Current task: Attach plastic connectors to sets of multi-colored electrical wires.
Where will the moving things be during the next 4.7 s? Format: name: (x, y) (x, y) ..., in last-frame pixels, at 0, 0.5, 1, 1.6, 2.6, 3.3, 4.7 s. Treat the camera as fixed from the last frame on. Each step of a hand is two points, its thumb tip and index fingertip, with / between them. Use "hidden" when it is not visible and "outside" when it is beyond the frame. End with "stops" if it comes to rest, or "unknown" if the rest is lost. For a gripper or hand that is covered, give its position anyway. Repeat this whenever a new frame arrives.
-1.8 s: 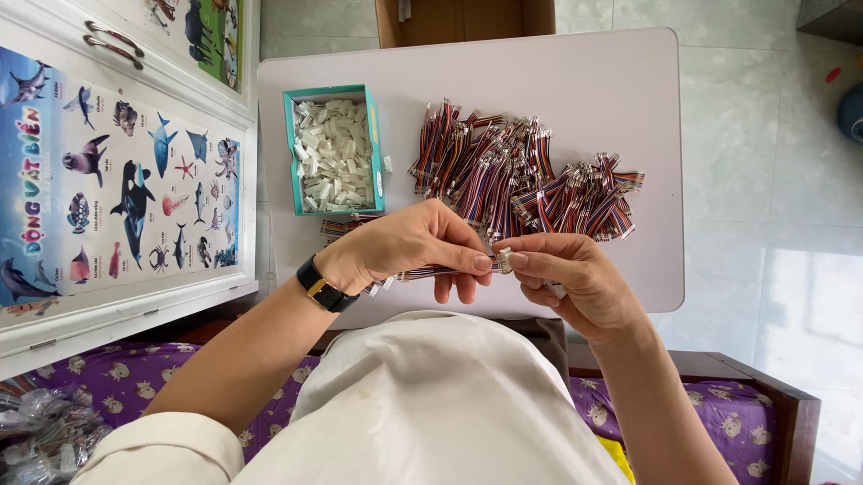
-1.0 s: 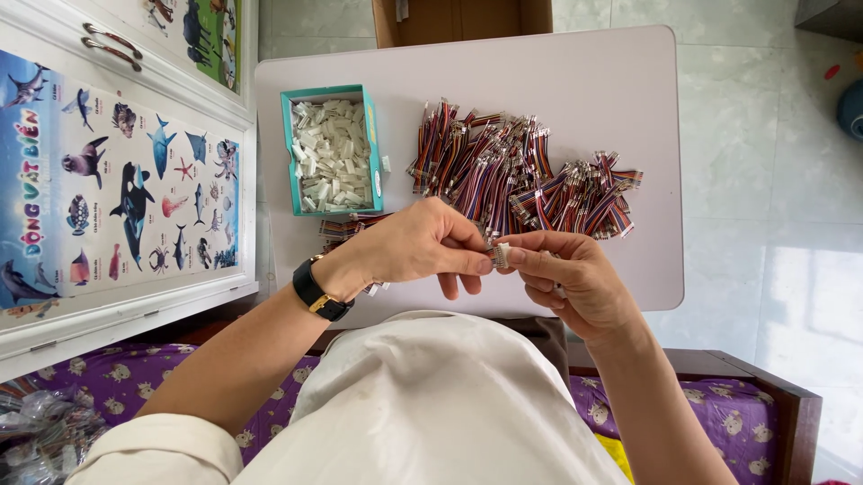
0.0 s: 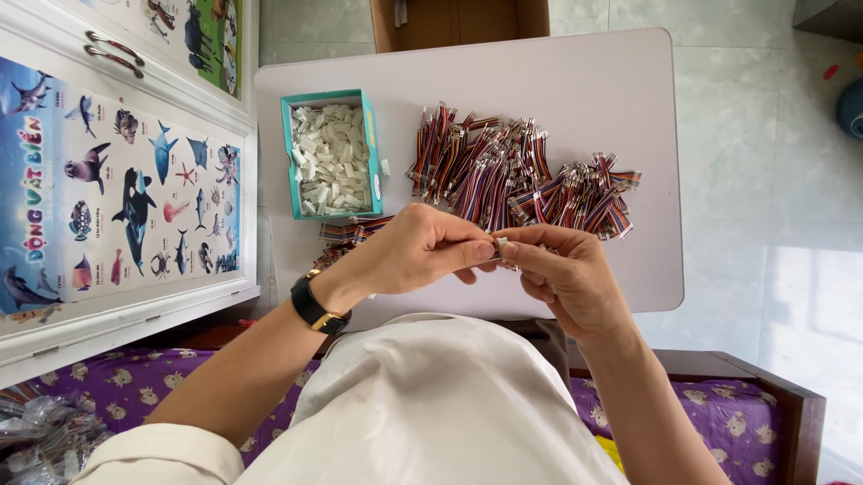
multi-colored ribbon wire set: (488, 253) (480, 250) (445, 242) hidden hidden hidden hidden
multi-colored ribbon wire set: hidden hidden hidden (558, 234) (471, 239) (480, 238) (426, 279)
small white plastic connector: (500, 248) (491, 253) (462, 242) hidden hidden hidden hidden
handful of white plastic connectors: (542, 270) (534, 259) hidden hidden hidden (530, 270) (538, 290)
left hand: (488, 248)/(492, 268) (474, 258)/(464, 279) (456, 243)/(444, 265) (470, 254)/(477, 252) (476, 204)/(500, 205) (482, 247)/(481, 262) (476, 272)/(474, 284)
right hand: (507, 249)/(500, 234) (490, 260)/(491, 244) (531, 222)/(525, 214) (545, 250)/(566, 246) (477, 278)/(464, 271) (525, 242)/(507, 224) (507, 262)/(492, 249)

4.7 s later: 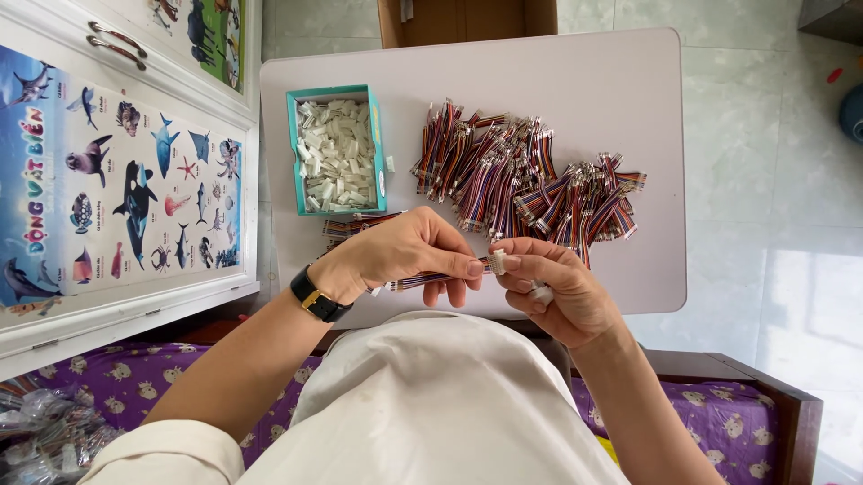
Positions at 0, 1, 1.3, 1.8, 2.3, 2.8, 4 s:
multi-colored ribbon wire set: (429, 279) (480, 255) (482, 252) (479, 250) (461, 244) hidden hidden
multi-colored ribbon wire set: hidden hidden hidden hidden hidden (558, 255) (482, 263)
small white plastic connector: (498, 263) (496, 255) (493, 254) (489, 253) (477, 246) hidden hidden
handful of white plastic connectors: (541, 291) (542, 261) (537, 261) (533, 260) hidden hidden hidden
left hand: (479, 273)/(477, 285) (484, 265)/(481, 274) (485, 261)/(478, 279) (479, 258)/(466, 283) (471, 252)/(461, 266) (453, 250)/(462, 243) (500, 239)/(517, 239)
right hand: (510, 263)/(495, 249) (504, 262)/(499, 247) (493, 262)/(497, 249) (489, 260)/(493, 249) (516, 236)/(514, 238) (551, 273)/(556, 279) (537, 248)/(518, 237)

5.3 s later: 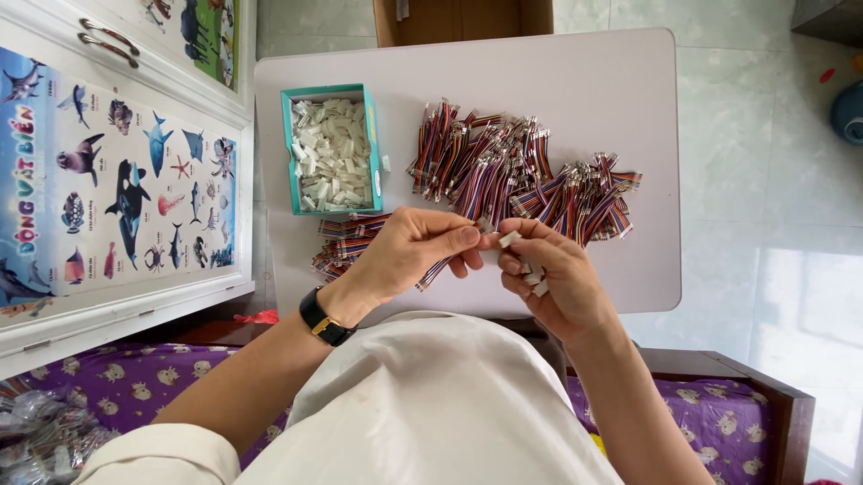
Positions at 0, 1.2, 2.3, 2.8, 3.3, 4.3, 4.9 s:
multi-colored ribbon wire set: (442, 264) (434, 282) (440, 278) (475, 262) (476, 259) (476, 254) (481, 245)
small white plastic connector: (510, 238) (501, 269) (496, 264) (492, 264) (491, 261) (488, 257) (491, 250)
handful of white plastic connectors: (534, 276) (551, 296) (548, 297) (546, 268) (545, 265) (540, 264) (539, 260)
left hand: (477, 233)/(483, 247) (485, 280)/(482, 289) (478, 275)/(481, 281) (480, 275)/(475, 283) (486, 273)/(476, 284) (470, 258)/(464, 275) (478, 256)/(471, 282)
right hand: (518, 245)/(501, 221) (515, 275)/(498, 249) (508, 270)/(493, 248) (496, 272)/(494, 254) (494, 269)/(495, 251) (488, 262)/(489, 247) (490, 255)/(489, 242)

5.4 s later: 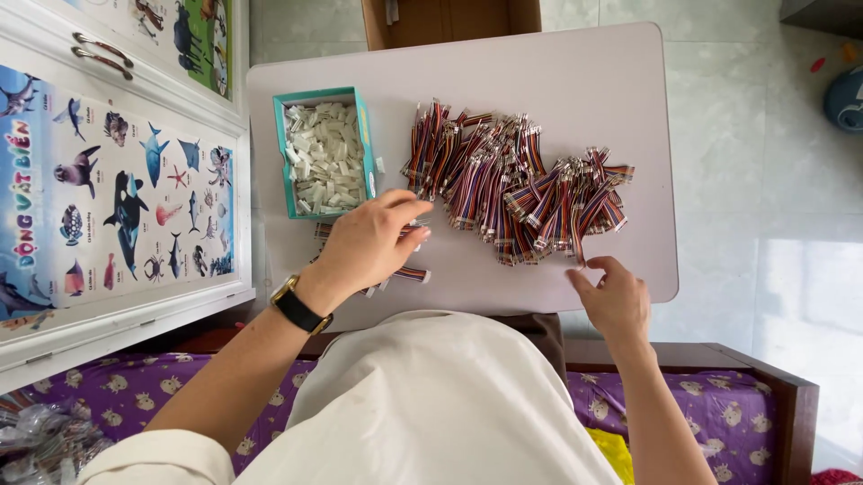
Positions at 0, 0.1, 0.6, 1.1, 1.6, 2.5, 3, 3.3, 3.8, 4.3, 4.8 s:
multi-colored ribbon wire set: (577, 241) (582, 244) (505, 224) (480, 265) (457, 266) (447, 275) (431, 258) (421, 286) (421, 280) (430, 289) (409, 287)
small white plastic connector: hidden hidden hidden hidden hidden hidden hidden (490, 245) (471, 262) (475, 274) (481, 278)
handful of white plastic connectors: hidden hidden hidden hidden hidden hidden (515, 259) (518, 278) (508, 302) (526, 302) (537, 301)
left hand: (421, 234)/(428, 210) (431, 237)/(440, 220) (517, 251)/(530, 250) (504, 250)/(519, 252) (491, 238)/(495, 242) (489, 250)/(494, 253) (461, 232)/(469, 238) (462, 278)/(465, 284) (456, 271)/(460, 280) (462, 293)/(461, 302) (457, 293)/(463, 298)
right hand: (569, 271)/(591, 269) (588, 278)/(586, 277) (516, 269)/(509, 269) (538, 221)/(517, 226) (501, 206)/(485, 229) (491, 222)/(482, 228) (503, 242)/(490, 216) (491, 245)/(482, 232) (472, 261)/(464, 256) (485, 288)/(473, 266) (493, 279)/(480, 266)

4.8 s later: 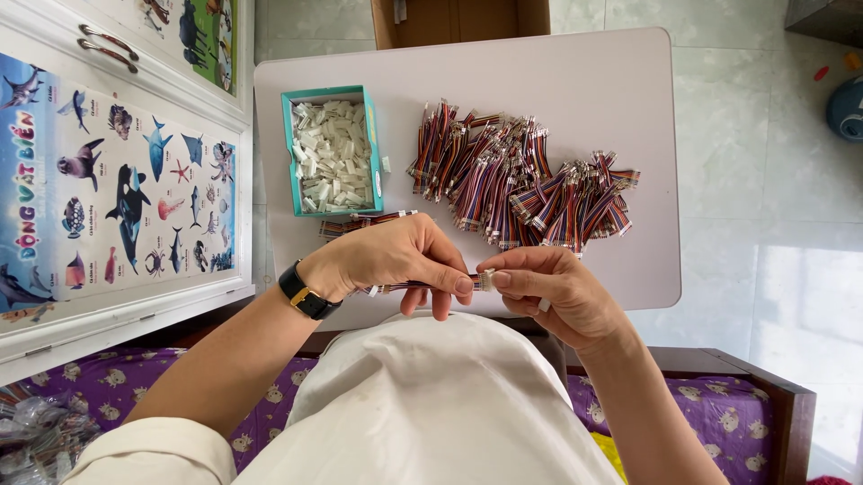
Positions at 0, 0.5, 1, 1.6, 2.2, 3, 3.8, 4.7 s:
multi-colored ribbon wire set: (421, 284) (425, 280) (466, 253) (461, 250) (460, 244) (429, 242) hidden hidden
multi-colored ribbon wire set: hidden hidden hidden hidden hidden hidden (585, 221) (483, 264)
small white plastic connector: (488, 279) (484, 266) (481, 254) (476, 253) (474, 248) (444, 241) hidden hidden
handful of white plastic connectors: (543, 303) (522, 266) (520, 261) (513, 262) (513, 257) hidden hidden (565, 292)
left hand: (464, 293)/(470, 297) (467, 282)/(477, 283) (468, 264)/(465, 282) (460, 259)/(445, 278) (462, 253)/(450, 278) (436, 245)/(424, 247) (492, 255)/(491, 265) (506, 244)/(520, 250)
right hand: (500, 280)/(487, 266) (489, 274)/(483, 254) (480, 262)/(478, 245) (474, 262)/(476, 249) (471, 255)/(473, 242) (513, 241)/(509, 252) (591, 244)/(590, 257) (536, 244)/(522, 230)

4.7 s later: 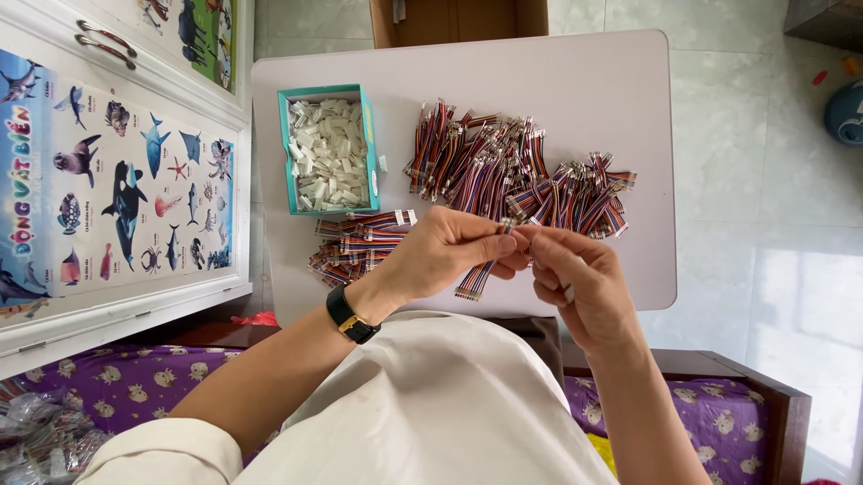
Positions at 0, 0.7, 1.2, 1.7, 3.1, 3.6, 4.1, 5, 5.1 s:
multi-colored ribbon wire set: (485, 263) (462, 265) (454, 283) (461, 279) (477, 265) (479, 259) (478, 257) stops
small white plastic connector: hidden (534, 252) (505, 255) (504, 263) (492, 268) (493, 265) (489, 259) stops
handful of white plastic connectors: (568, 291) (530, 273) (533, 283) (527, 294) hidden (540, 273) (533, 272) stops
left hand: (510, 243)/(523, 249) (488, 243)/(496, 252) (492, 270)/(490, 283) (491, 275)/(495, 287) (476, 278)/(477, 290) (483, 270)/(479, 287) (470, 267)/(465, 288) (473, 260)/(458, 279) (475, 261)/(465, 281)
right hand: (539, 243)/(525, 229) (546, 217)/(518, 220) (523, 234)/(509, 241) (508, 266)/(490, 247) (502, 272)/(497, 255) (494, 271)/(494, 255) (489, 265)/(492, 252) stops

